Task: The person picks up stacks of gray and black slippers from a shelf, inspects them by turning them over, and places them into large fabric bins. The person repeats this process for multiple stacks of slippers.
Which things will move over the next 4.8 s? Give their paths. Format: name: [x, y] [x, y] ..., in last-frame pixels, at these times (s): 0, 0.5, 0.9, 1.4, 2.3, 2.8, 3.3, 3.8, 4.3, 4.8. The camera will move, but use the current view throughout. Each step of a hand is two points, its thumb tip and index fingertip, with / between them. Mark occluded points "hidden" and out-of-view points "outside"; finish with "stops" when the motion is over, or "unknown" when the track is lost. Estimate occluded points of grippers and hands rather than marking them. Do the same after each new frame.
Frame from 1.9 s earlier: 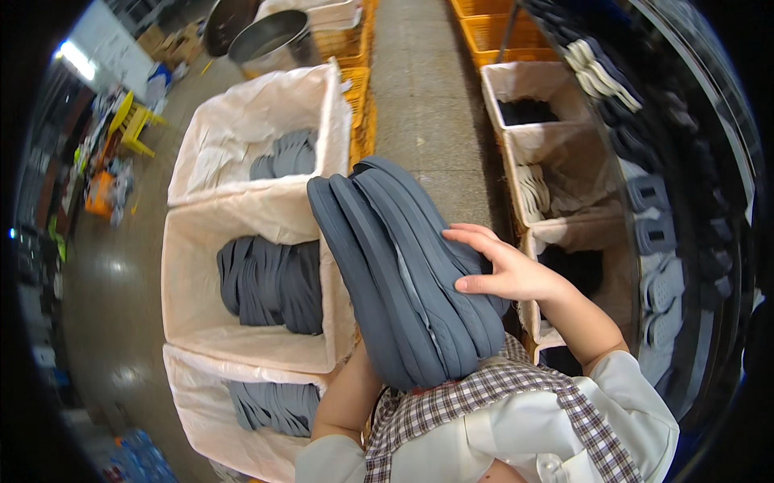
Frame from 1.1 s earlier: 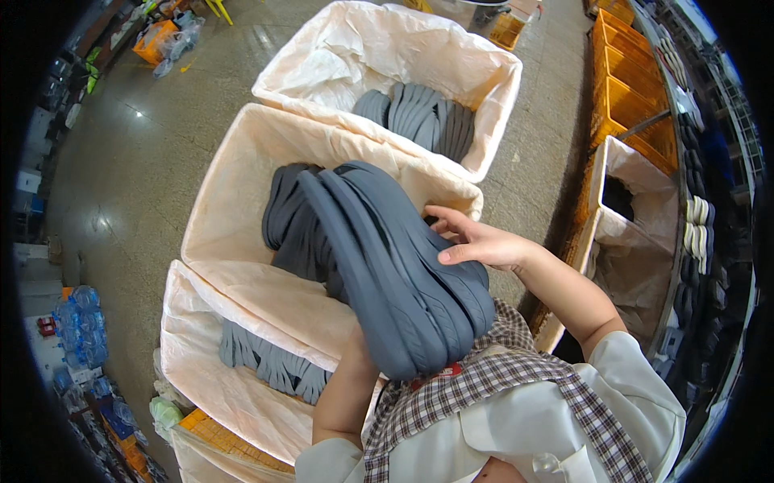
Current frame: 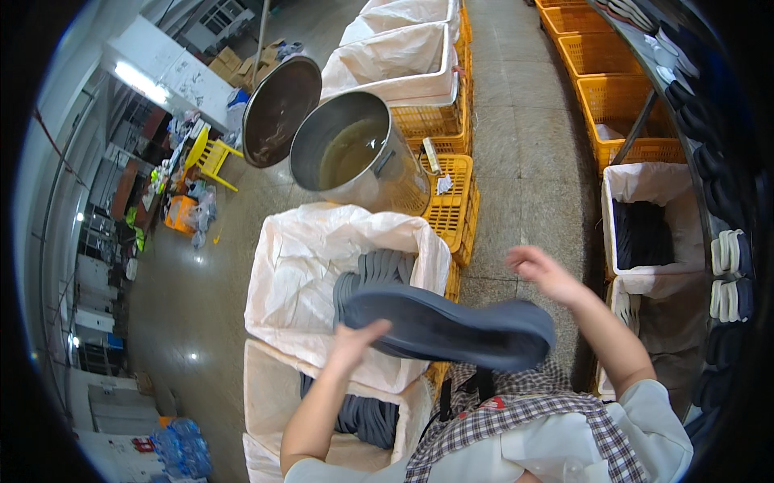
stack of dark gray slipper soles: [447, 328] [316, 140] [343, 150] [355, 156] [324, 163] [240, 237] [249, 418] [274, 423] [268, 410] [293, 404]
left hand: [382, 321]/[376, 304] [285, 153]/[264, 154] [322, 150]/[307, 136] [340, 154]/[329, 139] [291, 164]/[292, 144] [216, 273]/[207, 279] [232, 429]/[222, 433] [268, 436]/[254, 425] [259, 418]/[247, 409] [300, 370]/[298, 365]
right hand: [521, 272]/[511, 258] [551, 274]/[552, 272] [552, 303]/[554, 300] [542, 314]/[545, 312] [558, 351]/[562, 345] [561, 372]/[563, 365] [420, 382]/[416, 379] [316, 391]/[308, 382] [321, 396]/[316, 382] [327, 399]/[321, 385]

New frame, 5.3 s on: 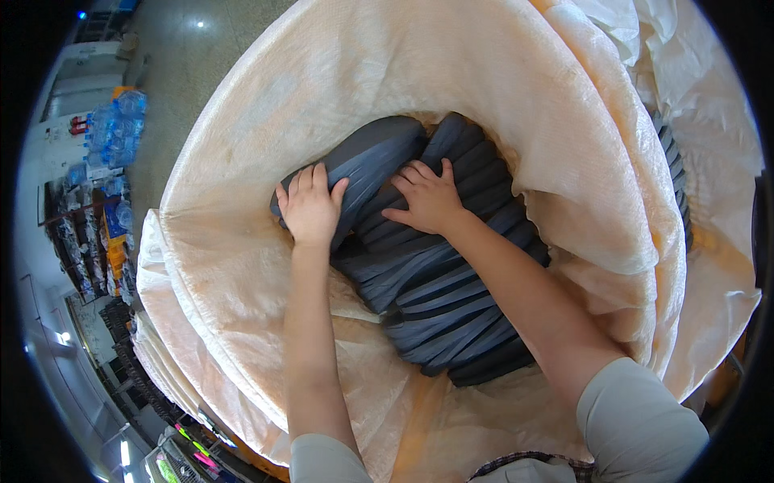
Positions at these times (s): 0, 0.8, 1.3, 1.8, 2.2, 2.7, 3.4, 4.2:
left hand: [348, 175]/[324, 157] [428, 292]/[400, 275] [454, 302]/[428, 279] [510, 352]/[482, 307] outside outside/[584, 482] outside outside
right hand: [390, 213]/[397, 179] [412, 244]/[411, 208] [430, 464]/[419, 456] outside outside outside outside outside

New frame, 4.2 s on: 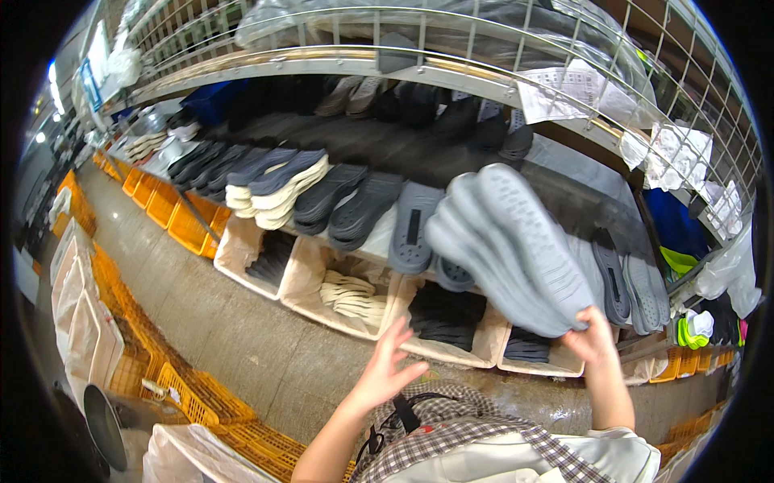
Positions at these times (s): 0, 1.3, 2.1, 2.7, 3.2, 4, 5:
stack of light gray slipper soles: [510, 249] [295, 354] [323, 376] [334, 382] [351, 373] [336, 381] [348, 404]
single light gray perforated sole: [552, 259] [552, 259] [552, 259] [552, 259] [552, 259] [568, 252] [353, 388]
left hand: [422, 367]/[397, 321] [297, 364]/[296, 338] [308, 379]/[321, 359] [322, 375]/[343, 360] [347, 364]/[359, 348] [318, 371]/[345, 354] [329, 393]/[288, 400]
right hand: [580, 312]/[567, 294] [341, 382]/[320, 335] [360, 399]/[347, 353] [365, 393]/[355, 353] [424, 336]/[411, 320] [580, 257]/[579, 254] [353, 374]/[343, 376]

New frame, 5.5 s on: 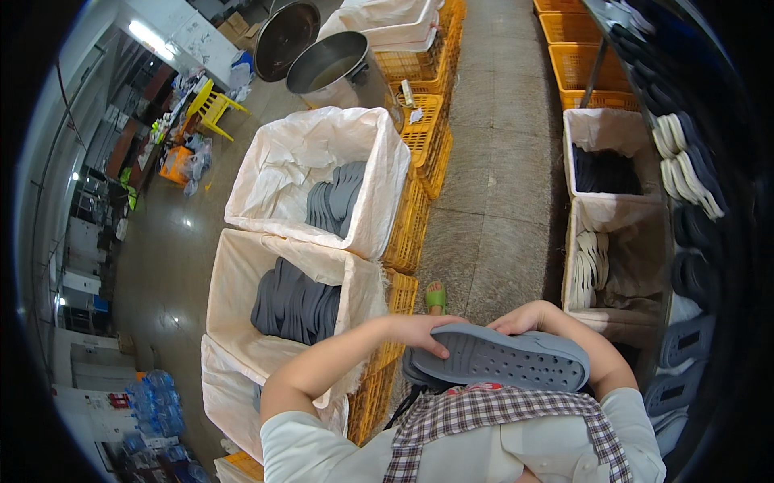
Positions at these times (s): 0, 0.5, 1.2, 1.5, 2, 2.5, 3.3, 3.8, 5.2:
stack of light gray slipper soles: [496, 365] [298, 166] [310, 178] [311, 177] hidden hidden hidden hidden [323, 179]
single light gray perforated sole: [503, 356] [309, 175] [304, 183] hidden hidden hidden hidden hidden hidden
stack of light gray slipper soles: hidden hidden hidden hidden hidden hidden hidden [695, 328] [606, 237]
left hand: [448, 360]/[470, 327] [284, 205]/[278, 192] [321, 207]/[305, 201] [318, 203]/[303, 201] [327, 97]/[307, 87] [591, 263]/[613, 230] [589, 300]/[623, 281] [659, 318]/[669, 266] [595, 228]/[608, 237]
right hand: [489, 339]/[474, 341] [385, 178]/[388, 172] [359, 197]/[360, 191] [362, 205]/[363, 199] [429, 161]/[432, 159] unknown

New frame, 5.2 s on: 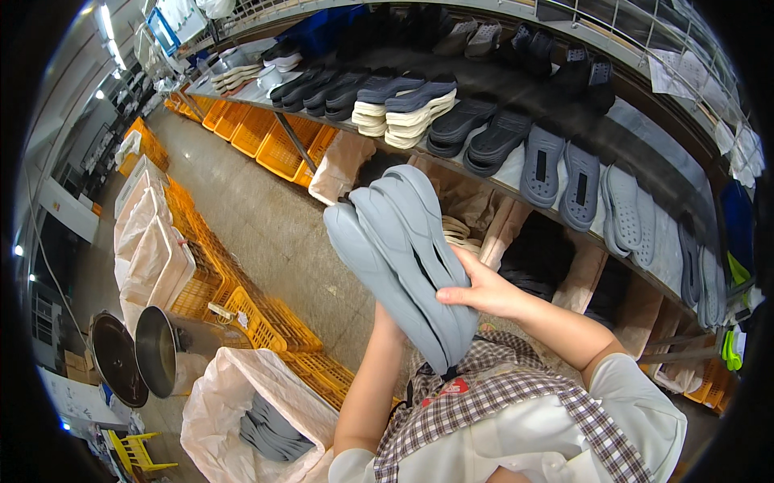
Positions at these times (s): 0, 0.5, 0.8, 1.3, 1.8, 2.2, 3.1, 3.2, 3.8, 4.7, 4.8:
stack of light gray slipper soles: [405, 266] [426, 285] [423, 286] [425, 296] [436, 297] [446, 304] [437, 285] [390, 330] [223, 463] [272, 452] [267, 449]
single light gray perforated sole: [623, 209] [623, 209] [623, 209] [623, 209] [623, 209] [623, 209] [414, 297] [377, 341] [225, 458] hidden hidden
left hand: [397, 264]/[411, 250] [392, 281]/[410, 271] [390, 291]/[399, 275] [406, 294]/[429, 285] [420, 295]/[438, 289] [444, 281]/[459, 277] [412, 300]/[437, 281] [371, 342]/[395, 320] [231, 467]/[212, 477] [272, 463]/[268, 473] [262, 457]/[256, 465]
right hand: [438, 293]/[434, 245] [473, 278]/[449, 259] [470, 313]/[452, 272] [471, 326]/[454, 275] [473, 337]/[462, 283] [539, 256]/[541, 222] [486, 281]/[474, 261] [431, 317]/[414, 304] [327, 418]/[314, 410] [304, 444]/[301, 438] [304, 445]/[300, 438]

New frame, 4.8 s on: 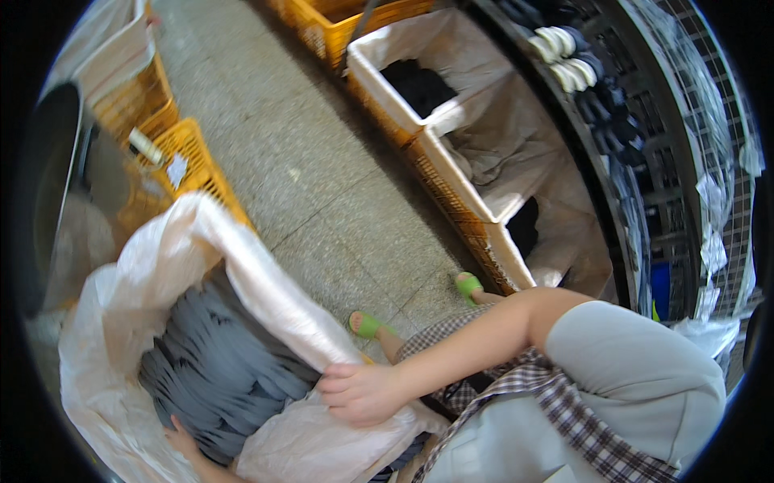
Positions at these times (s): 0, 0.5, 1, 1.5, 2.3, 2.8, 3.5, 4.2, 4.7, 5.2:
stack of dark gray slipper soles: [638, 151] [638, 151] [638, 151] [645, 159] [659, 175] [685, 185] [593, 78] [582, 87] [577, 90] [596, 122]
left hand: [172, 415]/[160, 425] [330, 273]/[248, 214] [535, 218]/[534, 191] [516, 215]/[510, 188] [520, 199]/[514, 180] [534, 186]/[539, 165] [569, 84]/[566, 91] [568, 86]/[565, 90] [569, 99]/[555, 104] [556, 98]/[557, 113]
right hand: [353, 420]/[345, 408] [512, 307]/[506, 306] [646, 188]/[651, 187] [626, 169]/[623, 173] [661, 197]/[656, 197] [674, 235]/[667, 232] [622, 161]/[615, 128] [611, 134]/[590, 111] [587, 134]/[604, 103] [625, 141]/[598, 125]

